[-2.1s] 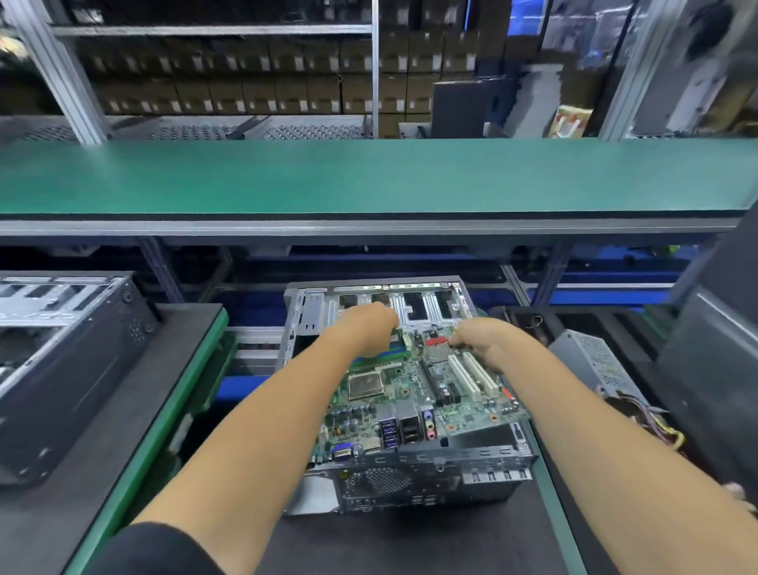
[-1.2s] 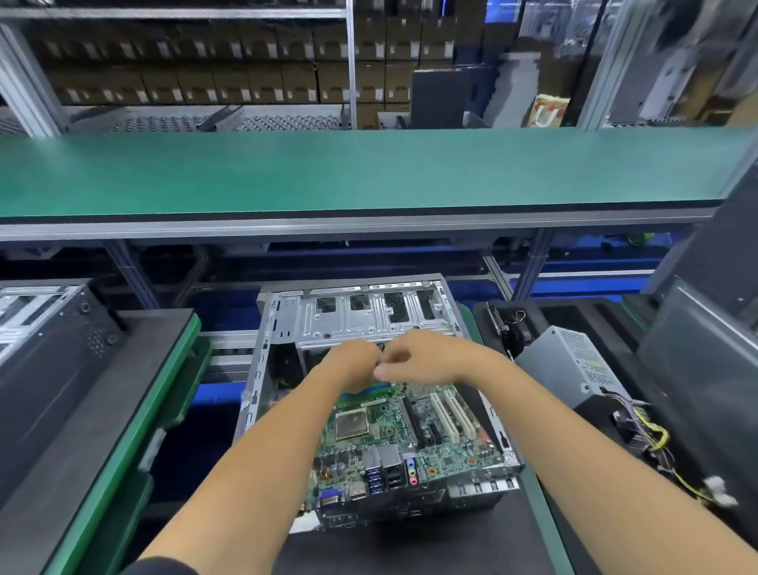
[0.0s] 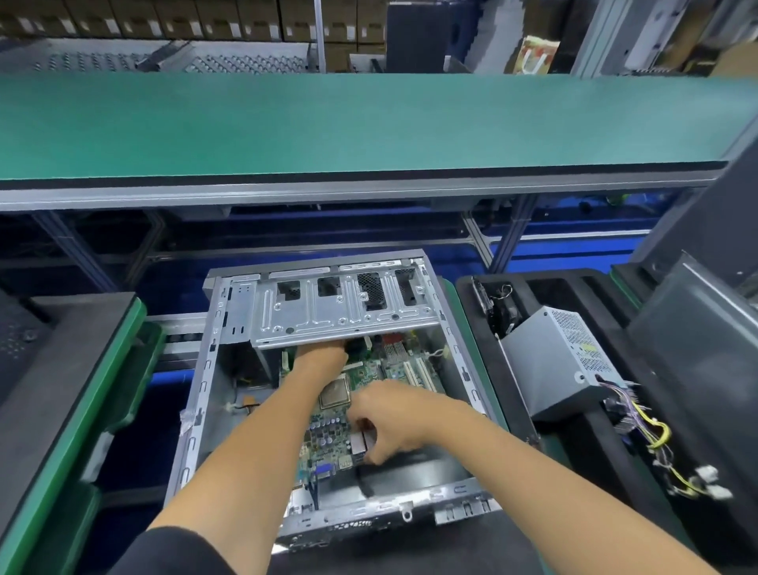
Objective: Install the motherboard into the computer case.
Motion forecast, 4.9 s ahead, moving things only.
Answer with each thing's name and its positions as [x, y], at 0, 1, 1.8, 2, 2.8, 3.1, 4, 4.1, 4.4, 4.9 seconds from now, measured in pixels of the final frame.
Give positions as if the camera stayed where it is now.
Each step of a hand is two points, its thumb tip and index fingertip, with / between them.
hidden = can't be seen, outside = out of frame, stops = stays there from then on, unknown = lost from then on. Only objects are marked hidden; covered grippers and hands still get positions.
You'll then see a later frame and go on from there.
green motherboard: [361, 409] [359, 399] [350, 393] [347, 391] [354, 403] [357, 405] [364, 404] stops
black fan cable with white tag: [362, 484] [362, 484] [337, 480] [347, 489] [294, 501] stops
left hand: [333, 347]/[336, 353] [279, 433]/[276, 457] [340, 477]/[309, 481] [327, 474]/[336, 474] [307, 406]/[304, 414] [300, 420]/[310, 418] [316, 462]/[319, 460] [315, 462]/[318, 459] [320, 459]/[324, 457] [310, 459]/[310, 462]
right hand: [369, 453]/[373, 431] [358, 454]/[362, 433] [343, 432]/[350, 416] [344, 426]/[350, 412] [356, 447]/[357, 434] [370, 465]/[367, 441] [378, 472]/[375, 445] stops

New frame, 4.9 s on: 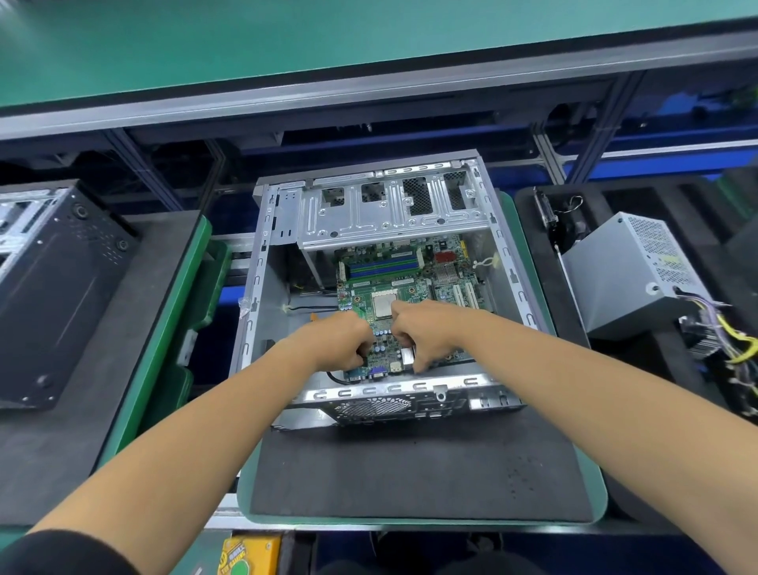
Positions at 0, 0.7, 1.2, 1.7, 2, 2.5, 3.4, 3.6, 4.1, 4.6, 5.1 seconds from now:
left hand: [354, 352]/[355, 354] [361, 352]/[366, 358] [370, 364]/[358, 359] [361, 349]/[358, 353] [357, 350]/[354, 356] [357, 349]/[357, 353] [356, 350]/[353, 355] [356, 350]/[353, 356] [359, 352]/[350, 358] [361, 353]/[355, 355] [365, 360]/[359, 358]

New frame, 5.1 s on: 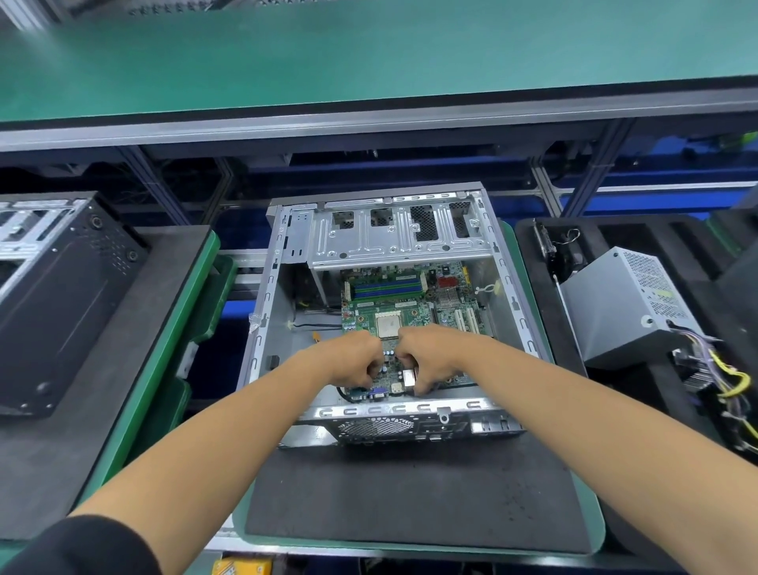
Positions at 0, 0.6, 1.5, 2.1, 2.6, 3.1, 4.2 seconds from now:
green motherboard: [411, 324] [412, 326] [411, 335] [413, 335] [413, 336] [417, 344] [419, 349]
left hand: [368, 379]/[362, 377] [391, 363]/[363, 366] [395, 340]/[385, 302] [399, 335]/[390, 309] [398, 337]/[389, 314] [400, 349]/[389, 326] [400, 358]/[392, 335]
right hand: [421, 389]/[419, 366] [397, 370]/[412, 359] [438, 327]/[459, 296] [422, 330]/[480, 305] [427, 333]/[464, 327] [434, 346]/[466, 341] [409, 392]/[422, 394]

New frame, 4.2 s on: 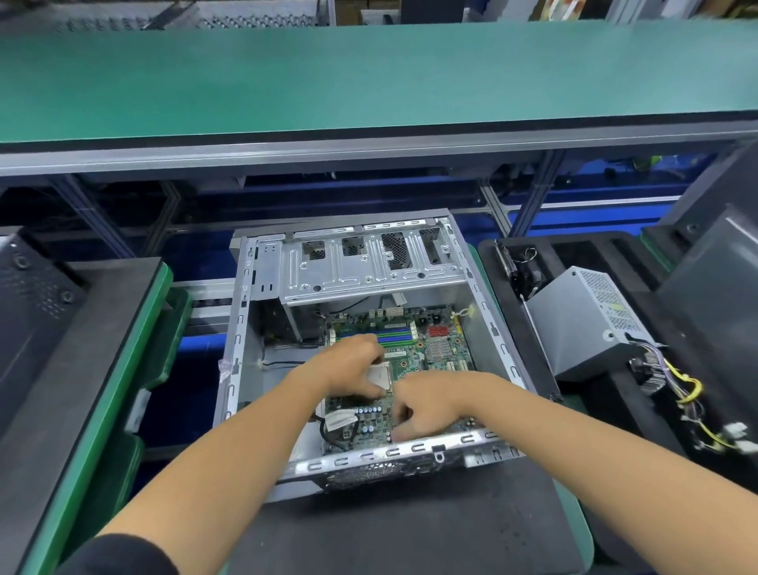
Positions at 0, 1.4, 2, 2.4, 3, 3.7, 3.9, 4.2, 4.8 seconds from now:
left hand: [382, 391]/[371, 367] [337, 351]/[332, 323] [317, 365]/[312, 344] [306, 339]/[308, 334] [313, 328]/[314, 335] [367, 357]/[370, 348] [395, 411]/[391, 363] [388, 418]/[383, 378] [380, 410]/[375, 388]
right hand: [397, 428]/[410, 429] [410, 351]/[402, 349] [381, 355]/[376, 323] [393, 331]/[379, 327] [392, 335]/[379, 333] [402, 348]/[396, 328] [403, 351]/[397, 341] [415, 386]/[419, 380] [444, 392]/[451, 396]

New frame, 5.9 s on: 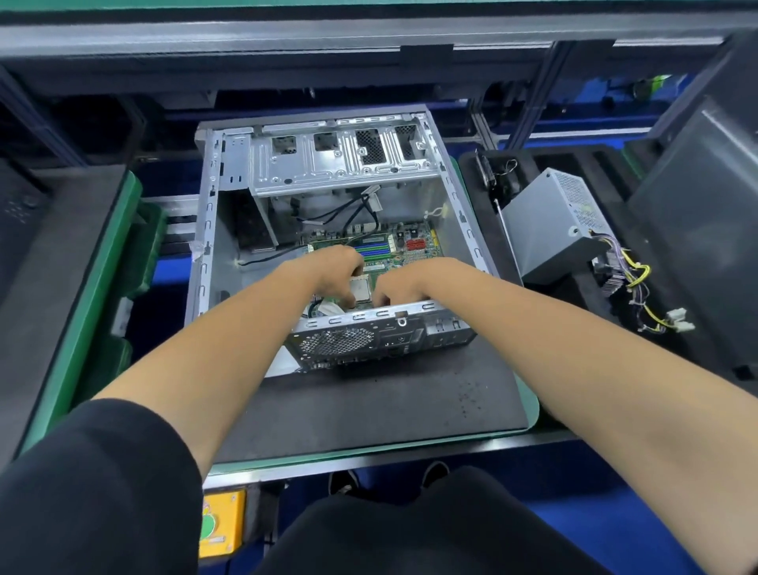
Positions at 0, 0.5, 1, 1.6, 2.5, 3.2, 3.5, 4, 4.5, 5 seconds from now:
left hand: [353, 304]/[353, 276] [355, 320]/[360, 323] [348, 311]/[348, 321] [358, 321]/[357, 325] [386, 331]/[390, 328] [394, 342]/[388, 340] [393, 348]/[388, 340] [395, 336]/[390, 336] [358, 283]/[366, 288] [318, 303]/[327, 314]
right hand: [392, 311]/[386, 319] [392, 315]/[395, 318] [396, 319]/[403, 313] [393, 322]/[406, 315] [394, 285]/[419, 302] [398, 362]/[425, 363] [413, 371]/[446, 383] [400, 353]/[426, 359] [354, 391]/[381, 406] [350, 320]/[348, 303]

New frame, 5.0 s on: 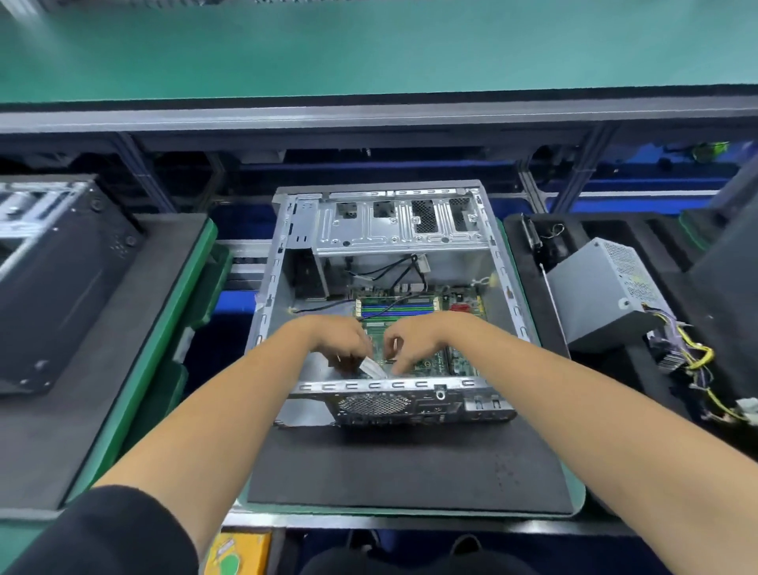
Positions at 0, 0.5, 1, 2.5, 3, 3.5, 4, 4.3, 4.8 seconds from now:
left hand: [360, 353]/[367, 364] [355, 376]/[363, 392] [353, 375]/[362, 394] [353, 371]/[362, 389] [353, 348]/[355, 363] [350, 312]/[363, 281] [379, 317]/[374, 296] [372, 296]/[374, 297] [378, 311]/[383, 287]
right hand: [390, 374]/[388, 356] [404, 373]/[391, 367] [399, 374]/[389, 372] [385, 395]/[389, 393] [398, 394]/[398, 400] [417, 303]/[416, 287] [407, 319]/[404, 284] [407, 316]/[405, 287] [397, 379]/[404, 386]

